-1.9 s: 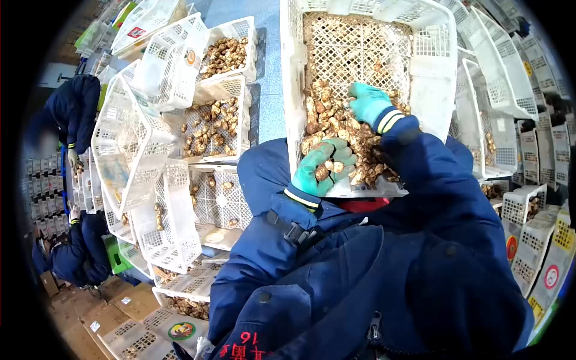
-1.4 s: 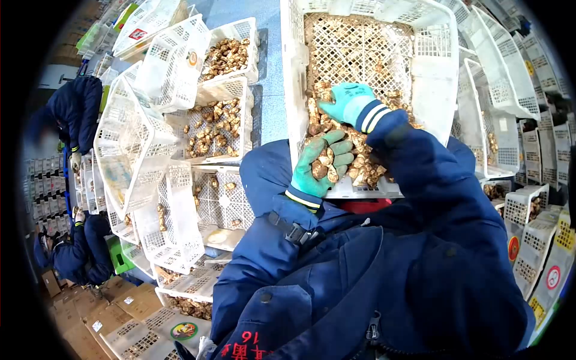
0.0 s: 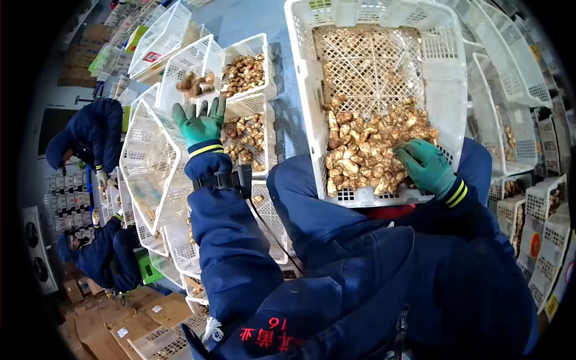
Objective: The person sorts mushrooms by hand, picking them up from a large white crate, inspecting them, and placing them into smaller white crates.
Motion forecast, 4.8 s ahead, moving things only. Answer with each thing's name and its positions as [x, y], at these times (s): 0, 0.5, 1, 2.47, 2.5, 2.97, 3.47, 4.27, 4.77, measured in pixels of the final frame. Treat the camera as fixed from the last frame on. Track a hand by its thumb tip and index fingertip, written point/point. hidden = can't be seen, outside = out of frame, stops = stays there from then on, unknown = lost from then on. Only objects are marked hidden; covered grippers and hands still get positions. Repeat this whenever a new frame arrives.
handful of brown mushrooms: hidden hidden hidden [361, 185] [360, 184] [356, 189] [362, 186] [363, 209] [363, 211]
left hand: [178, 105]/[195, 98] [291, 156]/[318, 145] [356, 156]/[367, 151] [358, 168]/[368, 147] [359, 167]/[367, 145] [352, 165]/[368, 170] [355, 166]/[373, 160] [369, 195]/[380, 195] [373, 199]/[379, 201]
right hand: [403, 162]/[399, 154] [387, 136]/[382, 122] [370, 144]/[371, 136] [408, 131]/[408, 124] [406, 132]/[403, 126] [413, 139]/[409, 128] [394, 144]/[389, 133] [374, 151]/[368, 133] [355, 143]/[343, 129]

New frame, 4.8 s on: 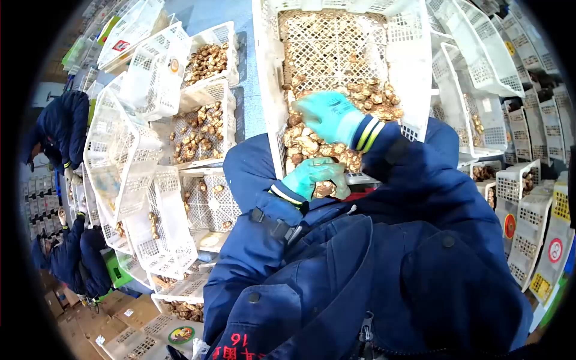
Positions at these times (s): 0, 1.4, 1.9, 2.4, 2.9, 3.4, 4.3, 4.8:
handful of brown mushrooms: [324, 188] [317, 170] [307, 156] [309, 157] [288, 164] hidden hidden hidden
left hand: [334, 174]/[341, 177] [315, 147]/[333, 147] [294, 133]/[314, 120] [298, 135]/[317, 124] [277, 136]/[298, 128] [235, 110]/[266, 103] [313, 134]/[332, 131] [314, 136]/[333, 144]
right hand: [313, 118]/[302, 104] [346, 77]/[342, 68] [314, 105]/[323, 93] [315, 95]/[323, 89] [363, 102]/[360, 94] [343, 94]/[336, 82] [360, 83]/[356, 74] [331, 113]/[331, 103]

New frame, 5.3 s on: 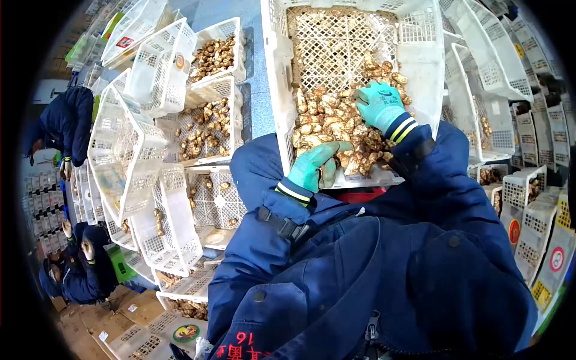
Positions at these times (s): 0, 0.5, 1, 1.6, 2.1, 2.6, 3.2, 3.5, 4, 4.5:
handful of brown mushrooms: [322, 163] [319, 166] [324, 159] [327, 165] [325, 160] [334, 156] [321, 157] [323, 154] [321, 149] [314, 133]
left hand: [331, 144]/[349, 149] [331, 146]/[341, 135] [321, 140]/[331, 121] [324, 136]/[341, 134] [322, 136]/[345, 138] [317, 127]/[342, 124] [312, 131]/[334, 129] [309, 134]/[332, 120] [300, 127]/[324, 118] [309, 127]/[308, 110]
right hand: [355, 102]/[356, 97] [330, 105]/[330, 95] [330, 109]/[330, 99] [367, 89]/[369, 81] [394, 76]/[392, 56] [359, 98]/[352, 73] [349, 69]/[352, 60] [350, 95]/[346, 84] [352, 104]/[351, 93] [325, 116]/[304, 123]

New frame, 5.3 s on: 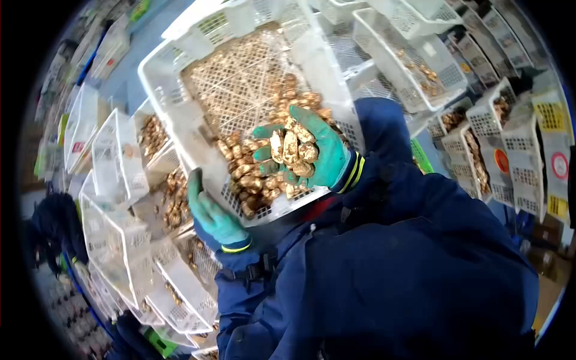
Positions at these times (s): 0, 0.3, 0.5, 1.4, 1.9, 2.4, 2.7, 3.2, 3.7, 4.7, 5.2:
handful of brown mushrooms: [293, 148] [459, 122] [472, 152] hidden hidden hidden hidden hidden hidden hidden hidden
single brown and white mushroom: hidden hidden hidden [448, 165] [445, 168] [326, 183] [305, 182] hidden hidden hidden hidden
left hand: [200, 196]/[193, 174] [219, 188]/[215, 163] [242, 175]/[239, 153] [238, 176]/[239, 157] [243, 175]/[241, 155] [329, 189]/[318, 151] [272, 198]/[273, 182] [183, 184]/[197, 163] [279, 187]/[294, 182] [229, 182]/[260, 173] [251, 184]/[266, 180]
right hand: [303, 106]/[262, 135] [480, 106]/[443, 96] [489, 143]/[467, 131] [453, 165]/[450, 154] [453, 166]/[448, 156] [336, 177]/[311, 170] [304, 179]/[290, 180] [434, 144]/[429, 143] [285, 143]/[279, 131] [277, 135]/[273, 133] [289, 120]/[288, 109]

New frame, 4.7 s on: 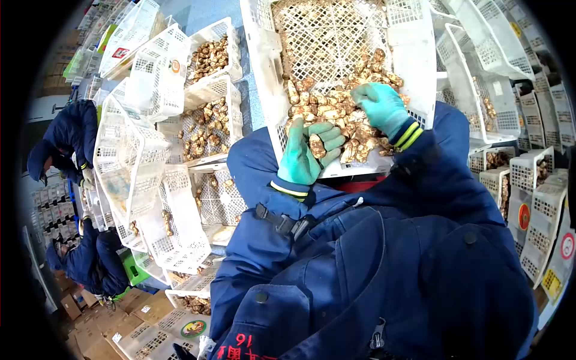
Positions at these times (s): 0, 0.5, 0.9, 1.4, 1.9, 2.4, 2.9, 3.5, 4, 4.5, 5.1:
handful of brown mushrooms: [317, 146] [323, 151] [321, 159] [315, 154] [317, 151] [310, 143] [311, 146] [314, 149] [313, 152] [313, 156] [303, 149]
left hand: [295, 121]/[329, 125] [319, 131]/[335, 134] [323, 136]/[340, 127] [316, 132]/[333, 123] [311, 126]/[329, 113] [290, 120]/[328, 115] [291, 118]/[325, 125] [296, 118]/[331, 132] [299, 122]/[318, 141] [297, 122]/[317, 146] [280, 122]/[315, 111]
right hand: [357, 97]/[353, 94] [370, 89]/[372, 79] [382, 91]/[380, 87] [358, 103]/[354, 89] [342, 106]/[341, 99] [345, 92]/[349, 93] [370, 119]/[373, 103] [369, 112]/[372, 111] [373, 93]/[380, 87] [366, 72]/[366, 63] [324, 102]/[318, 92]

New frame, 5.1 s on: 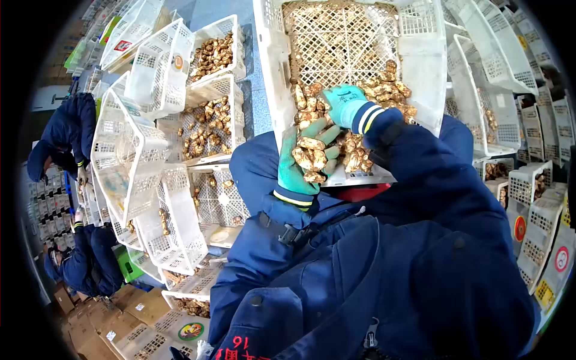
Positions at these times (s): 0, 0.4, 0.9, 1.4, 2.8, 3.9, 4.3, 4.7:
handful of brown mushrooms: [311, 158] [310, 154] [289, 154] [283, 154] [497, 167] hidden hidden hidden
left hand: [289, 129]/[325, 120] [287, 128]/[319, 116] [255, 131]/[290, 110] [247, 134]/[278, 111] [324, 129]/[327, 108] [310, 138]/[312, 126] [357, 170]/[343, 138] [355, 162]/[346, 147]
right hand: [331, 109]/[326, 98] [327, 107]/[324, 96] [327, 111]/[325, 99] [327, 108]/[327, 93] [517, 147]/[494, 129] [373, 139]/[369, 121] [390, 100]/[387, 91] [379, 126]/[376, 119]

